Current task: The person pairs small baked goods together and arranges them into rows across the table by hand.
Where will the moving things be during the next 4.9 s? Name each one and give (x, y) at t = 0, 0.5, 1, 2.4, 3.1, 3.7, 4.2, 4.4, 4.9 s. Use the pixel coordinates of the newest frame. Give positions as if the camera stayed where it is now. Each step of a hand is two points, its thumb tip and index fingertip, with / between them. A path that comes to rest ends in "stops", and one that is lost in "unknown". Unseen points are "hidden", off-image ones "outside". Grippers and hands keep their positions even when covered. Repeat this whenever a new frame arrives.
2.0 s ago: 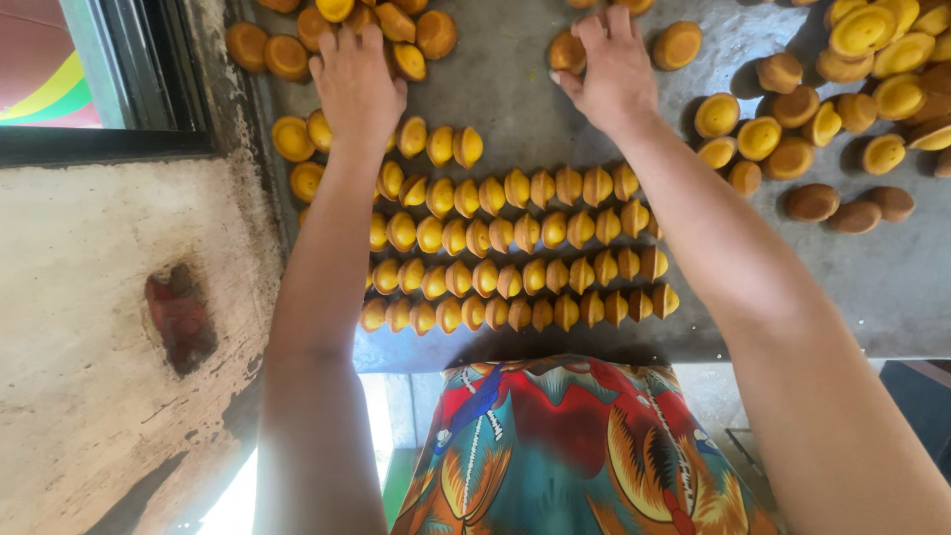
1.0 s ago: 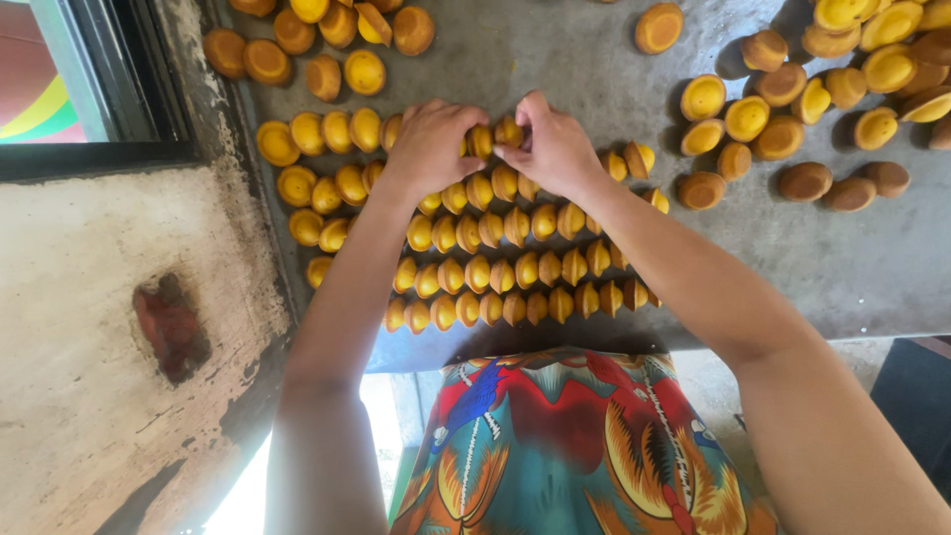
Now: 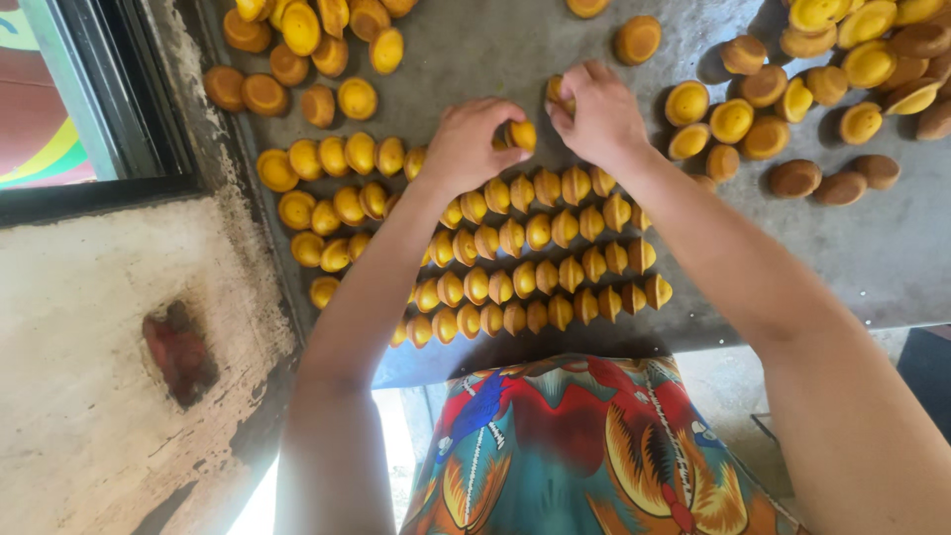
small golden cake: (559, 92) (560, 128) (548, 141) (548, 141) (548, 141) (548, 141) hidden hidden hidden
small golden cake: (226, 88) (226, 88) (226, 88) (226, 88) (245, 84) (258, 82) (254, 85) (253, 86) (248, 90)
small golden cake: (264, 95) (264, 95) (264, 95) (264, 95) (264, 95) (264, 95) (269, 72) (279, 66) (184, 33)
small golden cake: (316, 106) (316, 106) (316, 106) (316, 106) (366, 71) (412, 39) (389, 55) (384, 71) (360, 68)
small golden cake: hidden hidden hidden hidden (381, 31) outside outside stops
left hand: (523, 155)/(516, 118) (526, 173)/(523, 134) (530, 129)/(533, 71) (491, 143)/(477, 99) (278, 78)/(276, 63) (277, 112)/(248, 74) (314, 113)/(273, 58) (321, 93)/(285, 50) (242, 62)/(210, 26)
right hand: (556, 109)/(570, 88) (553, 148)/(558, 108) (581, 90)/(610, 69) (591, 109)/(615, 91) (339, 104)/(326, 75) (428, 66)/(441, 29) (421, 94)/(419, 42) (414, 105)/(414, 56) (387, 103)/(387, 51)

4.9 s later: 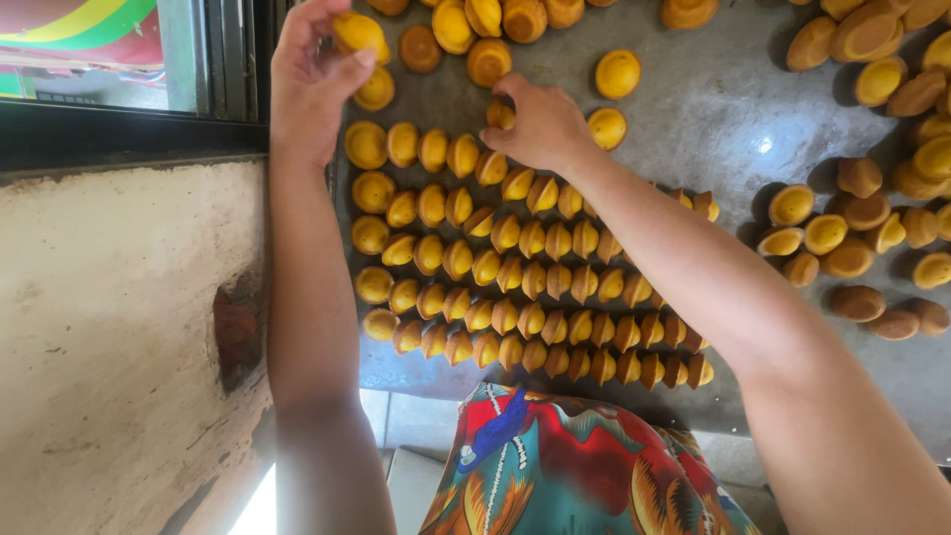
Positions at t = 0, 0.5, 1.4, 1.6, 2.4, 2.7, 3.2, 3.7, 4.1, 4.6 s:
small golden cake: (360, 37) (400, 91) (404, 108) stops
small golden cake: (501, 114) (441, 92) (433, 115) stops
small golden cake: (421, 48) (421, 48) (402, 19) (397, 12) (457, 108) (459, 120) stops
small golden cake: (489, 61) (489, 61) (524, 71) (527, 77) (487, 114) (479, 126) stops
small golden cake: hidden hidden hidden hidden hidden hidden (507, 100) (504, 123) (496, 136) (496, 136)
small golden cake: (606, 128) (606, 128) (606, 128) (606, 128) (606, 128) (596, 132) (573, 138) (530, 127) (517, 140) (517, 140)
small golden cake: hidden hidden hidden hidden hidden hidden (461, 28) (461, 28) (474, 42) (530, 81)
small golden cake: hidden hidden hidden hidden hidden hidden (514, 21) (514, 21) (513, 37) (621, 131)
left hand: (371, 60)/(348, 12) (404, 119)/(402, 74) (441, 58)/(414, 2) (429, 37)/outside (459, 102)/(439, 43) (456, 62)/outside (501, 134)/(503, 69) (498, 154)/(508, 92) (471, 73)/(466, 15) (532, 112)/(532, 53)
right hand: (486, 137)/(501, 86) (423, 102)/(460, 70) (521, 95)/(541, 76) (518, 96)/(540, 77) (503, 121)/(529, 79) (577, 152)/(595, 105) (562, 118)/(584, 111) (525, 97)/(545, 95) (514, 54)/(528, 10) (614, 144)/(635, 129)

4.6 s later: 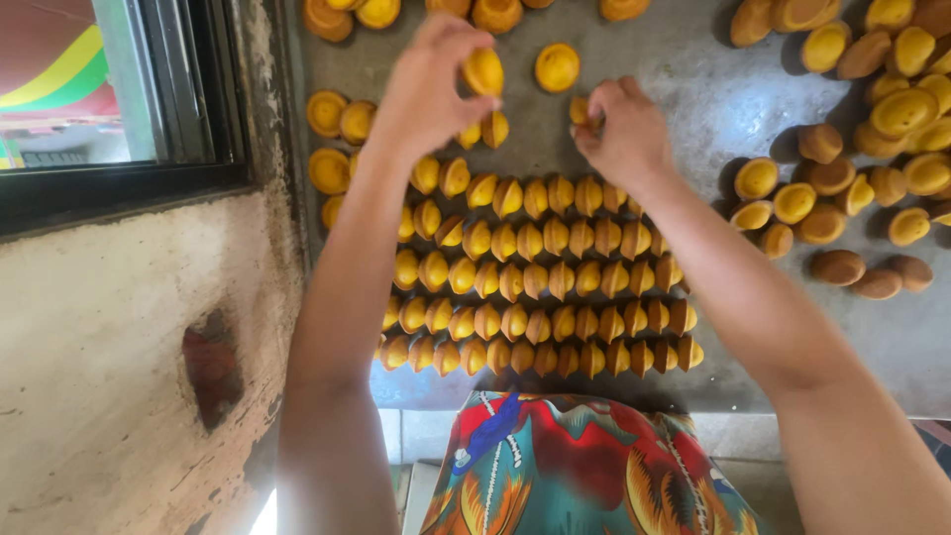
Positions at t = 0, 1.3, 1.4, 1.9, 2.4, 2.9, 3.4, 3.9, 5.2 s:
small golden cake: (481, 70) (525, 133) stops
small golden cake: (582, 111) (552, 137) stops
small golden cake: hidden hidden hidden (466, 24) (581, 136) stops
small golden cake: (557, 67) (557, 67) (566, 56) (655, 119) (621, 124) (614, 129) stops
small golden cake: hidden (501, 6) (501, 6) (501, 6) (501, 6) (505, 2) (477, 22) (622, 119) (591, 148)
small golden cake: hidden hidden hidden hidden hidden (598, 6) (662, 68) (658, 148) (620, 148)
left hand: (491, 101)/(482, 41) (474, 61)/(464, 8) (463, 28)/outside (473, 46)/outside (560, 164)/(559, 123) (516, 29)/outside (483, 45)/(456, 3) (615, 143)/(616, 100) (535, 22)/outside
right hand: (580, 126)/(599, 108) (555, 102)/(581, 61) (550, 87)/(568, 28) (621, 141)/(640, 105) (574, 140)/(601, 121) outside (658, 84)/(685, 52) (645, 162)/(662, 138) (663, 56)/(693, 36)

